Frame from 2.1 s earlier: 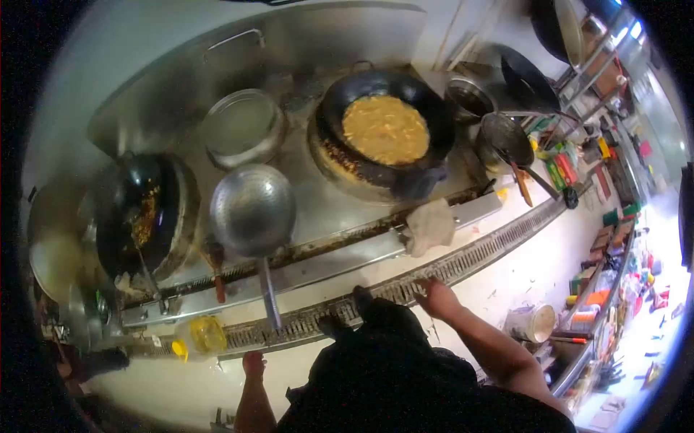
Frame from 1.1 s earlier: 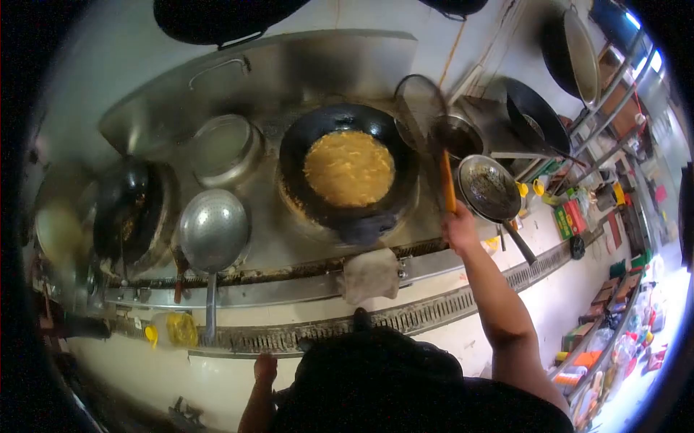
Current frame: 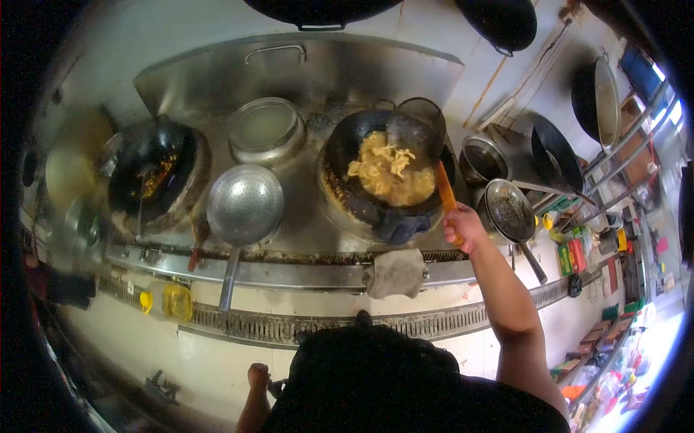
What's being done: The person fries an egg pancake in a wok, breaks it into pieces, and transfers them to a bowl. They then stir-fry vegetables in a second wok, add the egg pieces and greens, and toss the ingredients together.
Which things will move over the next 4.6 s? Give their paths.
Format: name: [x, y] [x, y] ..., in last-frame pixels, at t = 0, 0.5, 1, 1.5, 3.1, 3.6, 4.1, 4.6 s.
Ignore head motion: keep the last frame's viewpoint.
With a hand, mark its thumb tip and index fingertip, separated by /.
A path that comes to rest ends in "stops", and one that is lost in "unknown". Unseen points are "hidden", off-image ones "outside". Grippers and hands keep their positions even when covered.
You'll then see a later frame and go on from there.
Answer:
mesh skimmer with wooden handle: [433, 157] [397, 194] [434, 177] [424, 170] [404, 159] [414, 170] [397, 180] [408, 187]
fried egg pieces: [389, 168] [373, 168] [386, 166] [373, 163] [389, 170] [383, 168] [383, 158] [397, 144]
right hand: [448, 216]/[449, 211] [419, 212]/[425, 213] [443, 224]/[446, 224] [435, 219]/[437, 216] [427, 213]/[422, 195] [431, 211]/[431, 212] [419, 212]/[425, 216] [433, 229]/[433, 230]

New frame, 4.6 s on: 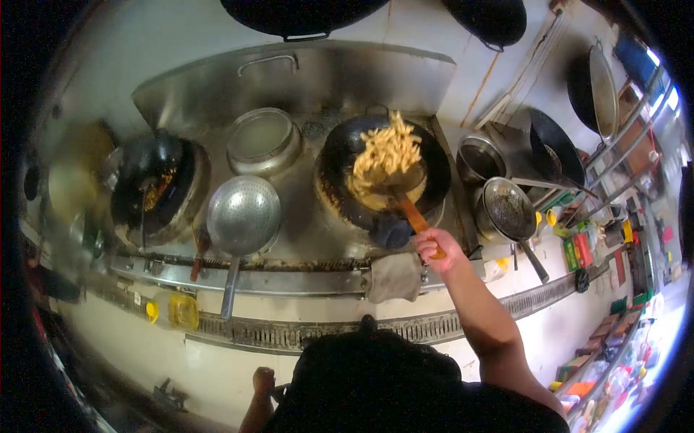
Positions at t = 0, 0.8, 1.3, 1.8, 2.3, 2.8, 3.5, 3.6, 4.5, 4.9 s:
mesh skimmer with wooden handle: [398, 192] [405, 155] [403, 153] [412, 165] [418, 182] [439, 146] [405, 187] [411, 175] [408, 191] [402, 190]
fried egg pieces: [388, 148] [391, 128] [391, 128] [395, 125] [391, 168] [382, 175] [379, 163] [386, 145] [396, 163] [390, 138]
right hand: [425, 232]/[426, 234] [434, 233]/[434, 236] [433, 235]/[436, 239] [435, 238]/[437, 243] [432, 236]/[432, 233] [452, 216]/[451, 197] [435, 233]/[439, 238] [443, 233]/[446, 238] [441, 237]/[445, 242] [436, 238]/[438, 242]

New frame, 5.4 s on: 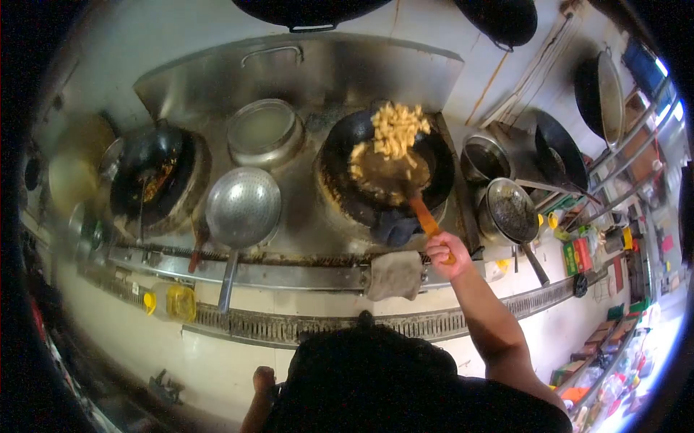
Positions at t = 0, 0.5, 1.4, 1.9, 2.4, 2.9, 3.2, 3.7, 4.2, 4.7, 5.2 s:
mesh skimmer with wooden handle: [409, 189] [412, 182] [415, 170] [423, 157] [410, 171] [428, 152] [421, 153] [405, 178] [413, 170] [414, 183] [415, 173]
fried egg pieces: [398, 129] [403, 127] [388, 171] stops
left hand: [275, 377]/[271, 375] [278, 378]/[273, 375] [279, 375]/[274, 373] [280, 372]/[276, 370] [282, 373]/[278, 370] [279, 376]/[276, 374] [282, 371]/[278, 369] [279, 375]/[275, 372] [280, 371]/[277, 368] [279, 370]/[277, 369] [282, 364]/[280, 364]
right hand: [438, 239]/[440, 243] [440, 234]/[444, 238] [445, 233]/[445, 223] [436, 223]/[435, 204] [431, 226]/[428, 216] [441, 221]/[441, 215] [439, 224]/[439, 217] [442, 238]/[442, 231] [443, 234]/[448, 233] [441, 242]/[447, 242] [442, 233]/[444, 230]

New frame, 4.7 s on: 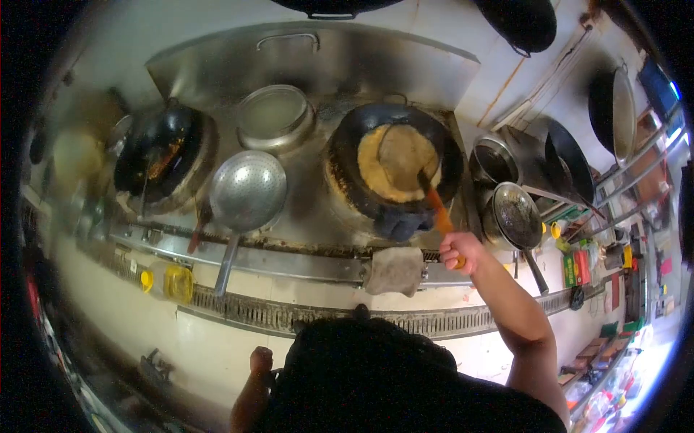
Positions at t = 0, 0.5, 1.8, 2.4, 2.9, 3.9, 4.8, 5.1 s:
mesh skimmer with wooden handle: [422, 179] [425, 169] [391, 173] stops
long steel ladle: [146, 183] [146, 183] [146, 183] [142, 161] [121, 175] [113, 179] [113, 177] [123, 171]
left hand: [271, 357]/[269, 356] [275, 351]/[272, 351] [177, 358]/[176, 359] [138, 312]/[138, 314] [129, 279]/[129, 278] [127, 285]/[127, 285] [128, 280]/[129, 281] [139, 276]/[140, 276]
right hand: [445, 239]/[451, 240] [447, 231]/[448, 228] [130, 210]/[134, 191] [135, 197]/[145, 179] [116, 211]/[125, 195] [106, 209]/[117, 194] [107, 200]/[119, 188] [116, 198]/[128, 185]

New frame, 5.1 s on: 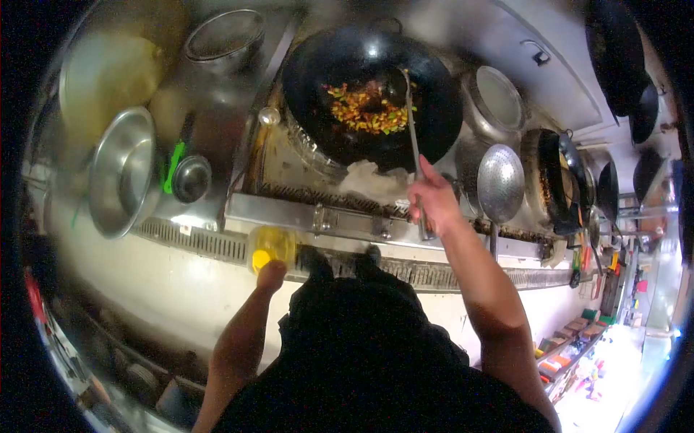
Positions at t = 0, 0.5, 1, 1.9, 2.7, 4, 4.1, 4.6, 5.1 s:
long steel ladle: [412, 135] [436, 162] [442, 162] [441, 139] [401, 127] [412, 144] [407, 154] [417, 173] [427, 153]
left hand: [283, 269]/[283, 267] [349, 263]/[335, 237] [361, 263]/[343, 239] [342, 264]/[338, 258] [377, 171]/[376, 170] [369, 171]/[362, 166] [371, 170]/[365, 168] [364, 168]/[353, 167] [330, 271]/[335, 271]
right hand: [415, 192]/[419, 164] [454, 234]/[448, 196] [463, 232]/[458, 196] [439, 195]/[442, 166] [415, 177]/[413, 149] [429, 195]/[427, 167] [432, 216]/[426, 184] [439, 242]/[433, 206] [451, 201]/[447, 174]

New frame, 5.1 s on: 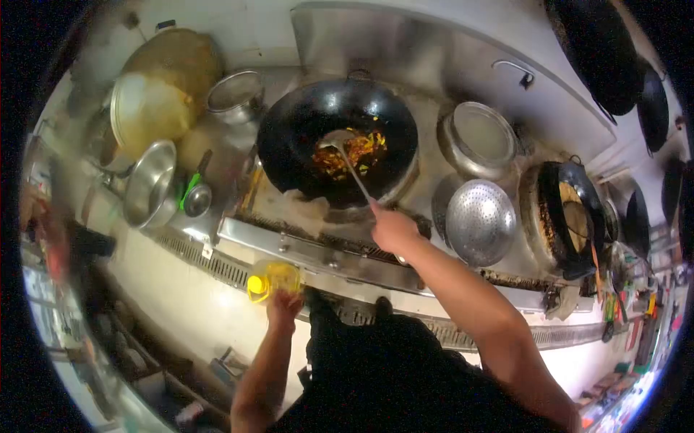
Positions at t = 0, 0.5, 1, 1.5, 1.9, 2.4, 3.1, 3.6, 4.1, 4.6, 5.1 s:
mesh skimmer with wooden handle: [586, 233] [586, 233] [588, 234] [602, 219] [610, 223] [585, 241] [595, 231] [592, 240] [587, 239] [628, 257] [632, 281]
fried egg pieces: [573, 213] [573, 213] [573, 213] [573, 213] [573, 213] [571, 215] [592, 204] [593, 219] [589, 216] [637, 237] [628, 269]
left hand: [279, 288]/[286, 290] [329, 373]/[331, 377] [386, 369]/[382, 371] [469, 347]/[465, 348] [444, 362]/[440, 362] [445, 360]/[441, 359] [450, 374]/[447, 371] [451, 360]/[448, 357] [449, 359]/[445, 360] [447, 352]/[447, 348] [453, 341]/[451, 339]
right hand: [377, 229]/[379, 204] [505, 318]/[511, 300] [599, 291]/[608, 275] [612, 273]/[616, 256] [620, 276]/[624, 261] [607, 270]/[605, 269] [613, 273]/[609, 268] [610, 279]/[605, 274] [607, 280]/[602, 274] [629, 302]/[627, 294] [616, 318]/[623, 310]

